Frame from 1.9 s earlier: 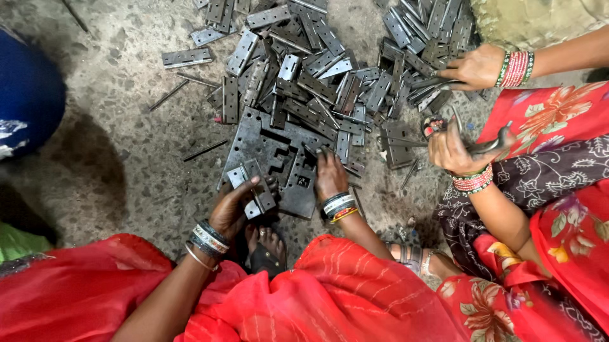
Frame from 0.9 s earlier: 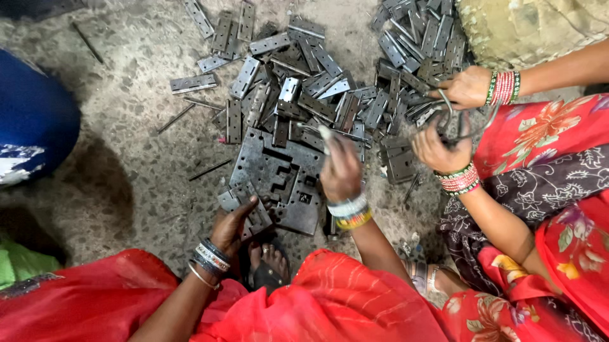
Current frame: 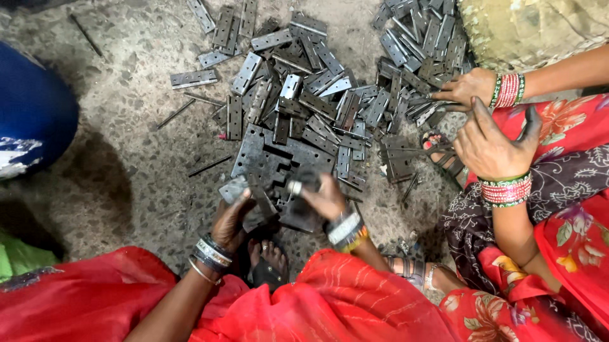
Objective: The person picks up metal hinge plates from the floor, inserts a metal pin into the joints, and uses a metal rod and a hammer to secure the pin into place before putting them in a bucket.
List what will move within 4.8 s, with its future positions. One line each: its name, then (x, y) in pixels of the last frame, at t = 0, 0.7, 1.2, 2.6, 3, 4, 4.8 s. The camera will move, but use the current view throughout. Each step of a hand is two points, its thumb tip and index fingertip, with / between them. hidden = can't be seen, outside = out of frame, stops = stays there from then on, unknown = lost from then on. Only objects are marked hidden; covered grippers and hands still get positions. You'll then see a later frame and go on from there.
thick steel rod: (328, 208) (328, 208) hidden hidden (329, 203) (303, 156) (270, 158)
thick bunch of steel hinges: (249, 197) (243, 203) (249, 201) (246, 204) (262, 177) (256, 169) (252, 165)
left hand: (245, 194)/(246, 185) (249, 194)/(265, 198) (252, 194)/(267, 196) (243, 191)/(257, 193) (277, 187)/(263, 165) (264, 174)/(260, 162) (265, 172)/(257, 154)
right hand: (297, 189)/(302, 175) (347, 142)/(343, 126) (325, 180)/(319, 162) (307, 196)/(305, 188) (505, 114)/(463, 97) (490, 115)/(459, 103) (480, 118)/(454, 115)

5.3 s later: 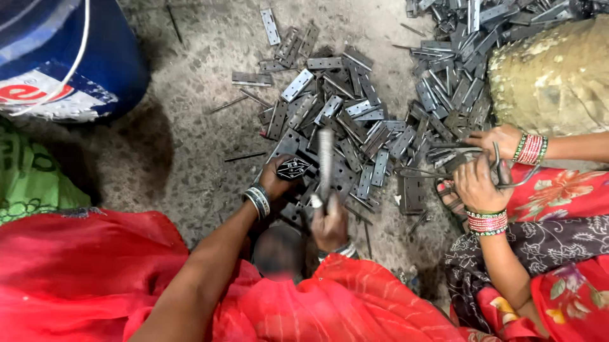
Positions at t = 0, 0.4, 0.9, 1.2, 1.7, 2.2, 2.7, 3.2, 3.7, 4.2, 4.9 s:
thick steel rod: (325, 171) (314, 172) (346, 164) (318, 170) (302, 177) (336, 184) (323, 195) (331, 189) (337, 196) (340, 194) (334, 191)
thick bunch of steel hinges: (292, 169) (293, 169) (292, 169) (292, 169) (290, 171) (291, 170) (278, 158) outside hidden hidden hidden
small bunch of steel hinges: hidden hidden hidden hidden hidden hidden hidden hidden hidden (311, 101) (291, 162)
left hand: (299, 177)/(299, 163) (301, 177)/(300, 161) (301, 176)/(299, 162) (301, 176)/(299, 164) (301, 181)/(298, 164) (299, 179)/(297, 165) (287, 159)/(289, 155) outside (309, 133)/(301, 106) (306, 113)/(303, 105) (285, 168)/(285, 161)
right hand: (508, 171)/(483, 169) (502, 170)/(477, 164) (501, 174)/(478, 167) (495, 172)/(477, 167) (501, 175)/(478, 166) (500, 174)/(478, 169) (501, 162)/(478, 155) (506, 159)/(475, 151) (509, 168)/(495, 157) (497, 169)/(496, 155) (497, 163)/(486, 151)

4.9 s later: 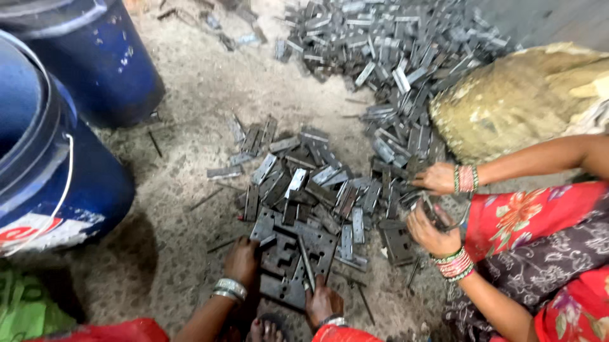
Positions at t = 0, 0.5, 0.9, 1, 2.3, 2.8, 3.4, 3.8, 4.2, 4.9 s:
thick steel rod: (307, 265) (302, 265) (302, 268) (303, 267) (282, 242) (308, 258) stops
small bunch of steel hinges: (264, 245) (262, 241) (262, 239) (263, 239) (265, 240) (266, 233) outside hidden hidden hidden
small bunch of steel hinges: hidden hidden hidden hidden hidden hidden hidden hidden (284, 190) (268, 248)
left hand: (258, 252)/(258, 246) (253, 246)/(257, 234) (250, 248)/(255, 233) (251, 247)/(255, 235) (272, 246)/(275, 236) (268, 232)/(263, 233) outside (249, 212)/(240, 196) (298, 201)/(283, 200) (259, 254)/(253, 246)
right hand: (445, 204)/(429, 197) (445, 210)/(427, 206) (463, 199)/(426, 192) (467, 203)/(426, 196) (444, 199)/(427, 190) (460, 203)/(434, 200) (457, 189)/(431, 189) (472, 200)/(440, 193) (446, 205)/(438, 192) (463, 192)/(442, 191)

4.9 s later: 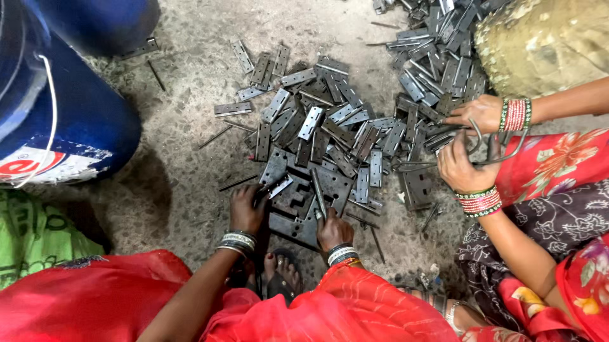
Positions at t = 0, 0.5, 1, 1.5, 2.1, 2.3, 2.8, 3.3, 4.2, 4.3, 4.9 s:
thick steel rod: (320, 197) (318, 199) (319, 198) (329, 194) (334, 194) (337, 193) (333, 191) (336, 195) (343, 192) stops
small bunch of steel hinges: (275, 188) (276, 187) (270, 187) (257, 181) (261, 186) (261, 186) (260, 189) (267, 188) stops
left hand: (266, 194)/(260, 185) (272, 199)/(266, 187) (259, 186)/(257, 186) (251, 174)/(245, 178) (260, 180)/(240, 185) (258, 177)/(252, 184) (254, 174)/(252, 201) (274, 192)/(266, 197) (280, 202)/(264, 203) stops
right hand: (499, 135)/(475, 133) (478, 158)/(477, 147) (520, 155)/(446, 149) (522, 157)/(450, 155) (481, 155)/(433, 156) (481, 155)/(431, 160) (473, 171)/(419, 185) (472, 158)/(419, 171) (469, 172)/(419, 183) (470, 172)/(421, 183) (467, 170)/(419, 175)

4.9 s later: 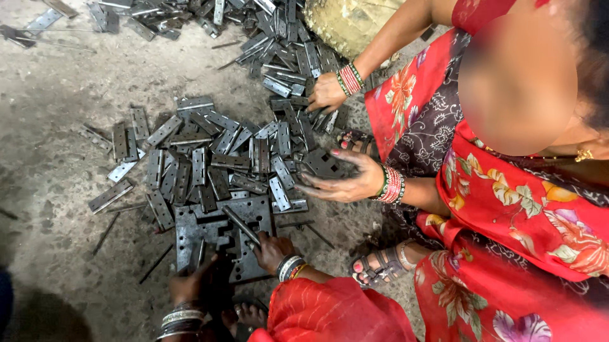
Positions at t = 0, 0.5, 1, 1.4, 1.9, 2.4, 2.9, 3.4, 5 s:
thick steel rod: (245, 229) (247, 231) (246, 233) (237, 246) (206, 268) (160, 254) (161, 271) (203, 274) (197, 282)
small bunch of steel hinges: (198, 256) (195, 260) (187, 247) (188, 253) (198, 252) (191, 251) (194, 251) (185, 248) hidden
left hand: (212, 260)/(204, 267) (204, 272)/(186, 268) (186, 259)/(174, 249) (200, 251)/(189, 244) (204, 251)/(198, 241) (198, 253)/(190, 245) (198, 254)/(191, 245) (192, 250)/(183, 246) outside
right hand: (336, 151)/(303, 176) (333, 149)/(303, 169) (337, 146)/(306, 164) (343, 143)/(311, 159) (355, 132)/(324, 143) (354, 128)/(323, 135) (357, 130)/(326, 138) (352, 139)/(320, 144) (337, 109)/(305, 125)

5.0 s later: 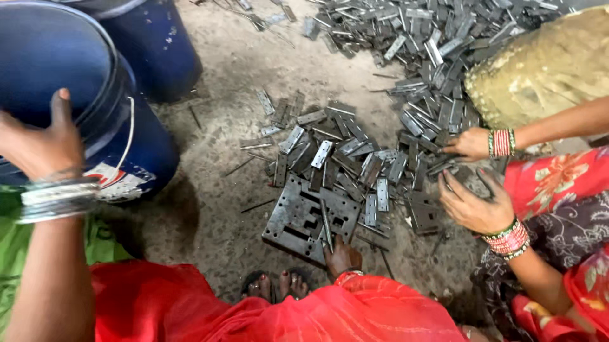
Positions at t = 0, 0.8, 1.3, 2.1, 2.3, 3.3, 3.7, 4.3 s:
thick steel rod: (326, 226) (372, 217) (376, 228) (326, 215) stops
small bunch of steel hinges: hidden (308, 182) (295, 214) (304, 222) (300, 218) (294, 227) (277, 219) (285, 228)
left hand: (90, 111)/(63, 112) (313, 194)/(300, 187) (287, 219)/(277, 215) (293, 244)/(290, 236) (293, 240)/(291, 232) (293, 215)/(292, 220) (289, 199)/(295, 204) (285, 217)/(292, 216)
right hand: (490, 168)/(453, 167) (505, 168)/(470, 162) (512, 167)/(483, 160) (484, 138)/(455, 138) (481, 134)/(447, 134) (482, 149)/(459, 139) (357, 190)/(359, 178) (356, 175)/(358, 162)

